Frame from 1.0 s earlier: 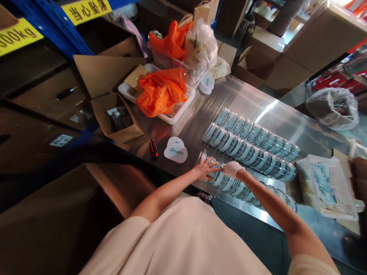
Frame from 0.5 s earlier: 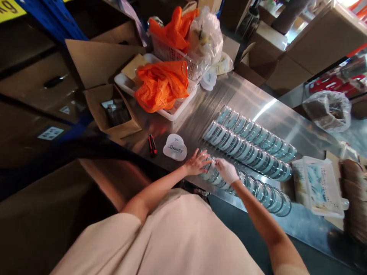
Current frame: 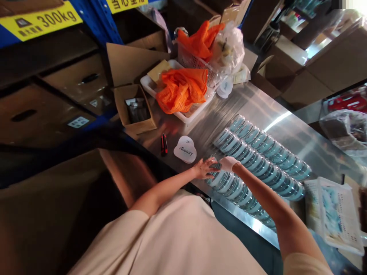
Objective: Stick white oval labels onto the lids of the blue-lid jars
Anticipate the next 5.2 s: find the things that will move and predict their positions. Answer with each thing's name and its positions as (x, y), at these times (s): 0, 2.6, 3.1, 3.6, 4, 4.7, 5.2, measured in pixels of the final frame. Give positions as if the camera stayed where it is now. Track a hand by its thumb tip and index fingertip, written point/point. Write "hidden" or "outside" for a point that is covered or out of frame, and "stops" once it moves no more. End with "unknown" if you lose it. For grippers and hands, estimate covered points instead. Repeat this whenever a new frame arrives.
stack of white oval labels: (185, 153) (185, 153) (185, 153) (177, 155) (223, 179) (261, 228) (268, 227)
left hand: (213, 177)/(220, 170) (213, 164)/(213, 158) (185, 151)/(180, 152) (176, 156)/(173, 155) (219, 177)/(217, 163) (271, 225)/(265, 209) (275, 223)/(271, 211)
right hand: (221, 167)/(222, 166) (209, 173)/(210, 172) (209, 185)/(205, 181) (209, 185)/(205, 181) (233, 192)/(237, 186) outside (288, 245)/(282, 239)

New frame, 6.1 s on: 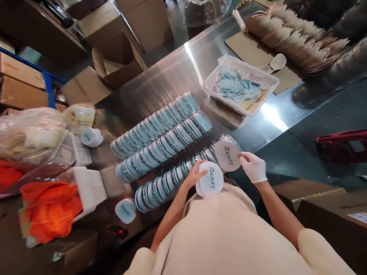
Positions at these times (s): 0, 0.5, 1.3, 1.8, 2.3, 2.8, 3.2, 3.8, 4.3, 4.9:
stack of white oval labels: (210, 179) (199, 168) (196, 187) (188, 173) (189, 173) (190, 174) (185, 181) (179, 186) (175, 182) (176, 193)
white oval label: hidden hidden (208, 166) (217, 162) hidden hidden hidden hidden hidden hidden
white oval label: hidden hidden hidden hidden hidden hidden (190, 172) (206, 167) hidden hidden
left hand: (208, 169)/(206, 162) (196, 161)/(193, 155) (196, 171)/(195, 166) (184, 166)/(180, 159) (186, 168)/(182, 160) (187, 168)/(184, 161) (181, 168)/(180, 164) (172, 179)/(174, 171) (168, 175)/(169, 170) (172, 181)/(173, 177)
right hand: (239, 156)/(236, 155) (227, 151)/(227, 153) (219, 163)/(218, 162) (220, 157)/(221, 159) (212, 158)/(212, 157) (208, 156)/(206, 157) (197, 169)/(200, 167) (213, 166)/(214, 165) (205, 164)/(206, 162) (191, 180)/(192, 178)

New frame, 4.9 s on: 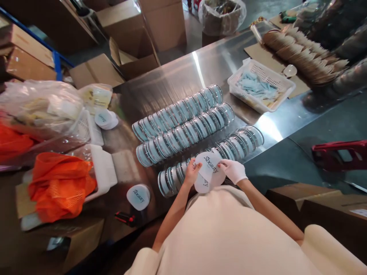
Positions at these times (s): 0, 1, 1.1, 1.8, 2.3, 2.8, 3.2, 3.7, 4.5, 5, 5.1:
stack of white oval labels: (205, 176) (201, 187) (195, 186) (185, 169) (185, 170) (183, 182) (176, 175) (175, 174) (167, 176) stops
white oval label: (210, 166) (227, 162) (227, 163) hidden hidden hidden hidden hidden hidden hidden hidden
white oval label: hidden hidden hidden hidden hidden (218, 160) (210, 163) hidden hidden hidden hidden
left hand: (202, 163)/(200, 162) (197, 181)/(189, 172) (189, 182)/(183, 178) (180, 165)/(176, 162) (180, 165)/(177, 162) (180, 177)/(177, 168) (171, 170)/(169, 166) (172, 170)/(169, 167) (158, 175)/(157, 172) (161, 174)/(160, 171) (161, 174)/(160, 171)
right hand: (220, 164)/(219, 164) (235, 159)/(234, 159) (236, 160)/(234, 159) (220, 160)/(219, 158) (214, 159)/(216, 162) (226, 162)/(225, 160) (212, 159)/(213, 161) (206, 163)/(207, 166) (208, 164)/(210, 167) (203, 163)/(206, 165) (202, 165)/(204, 167)

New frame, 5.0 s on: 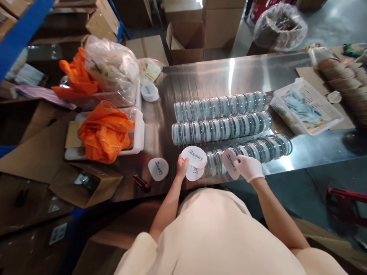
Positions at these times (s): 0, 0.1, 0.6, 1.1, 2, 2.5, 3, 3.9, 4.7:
stack of white oval labels: (194, 162) (195, 161) (194, 162) (194, 164) (186, 173) (188, 173) (187, 173) (189, 172) hidden
left hand: (189, 158)/(187, 155) (189, 158)/(187, 155) (188, 158)/(187, 155) (189, 159)/(187, 156) (183, 162)/(182, 162) (188, 163)/(188, 163) (188, 163)/(187, 163) (190, 162)/(188, 162) (199, 168)/(198, 157)
right hand: (236, 160)/(236, 163) (235, 162)/(235, 164) (227, 163)/(225, 164) (219, 163)/(215, 164) (228, 172)/(227, 172) (217, 169)/(215, 170) (214, 165)/(212, 162) (210, 166)/(212, 169) (215, 171)/(217, 175)

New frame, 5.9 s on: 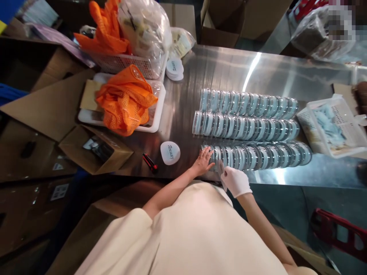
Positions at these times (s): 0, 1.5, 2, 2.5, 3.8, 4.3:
left hand: (214, 163)/(213, 151) (212, 163)/(211, 150) (212, 164)/(210, 150) (200, 154)/(196, 142) (199, 160)/(196, 153) (203, 161)/(204, 156)

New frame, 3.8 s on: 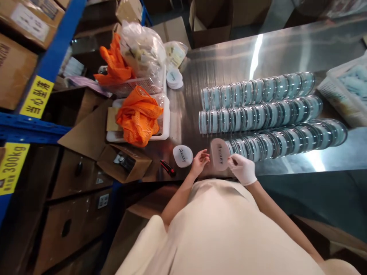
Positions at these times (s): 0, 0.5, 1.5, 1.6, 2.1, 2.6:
row of blue-lid jars: (275, 144) (275, 144) (275, 144) (275, 144) (267, 149) (261, 147)
left hand: (210, 157)/(207, 152) (215, 158)/(215, 153) (213, 156)/(213, 158) (213, 157)/(213, 157) (222, 155)/(209, 148) (214, 151)/(207, 152)
right hand: (228, 158)/(228, 162) (226, 161)/(228, 165) (209, 165)/(211, 166) (208, 171)/(212, 173) (334, 146)/(334, 144) (330, 141)/(324, 143)

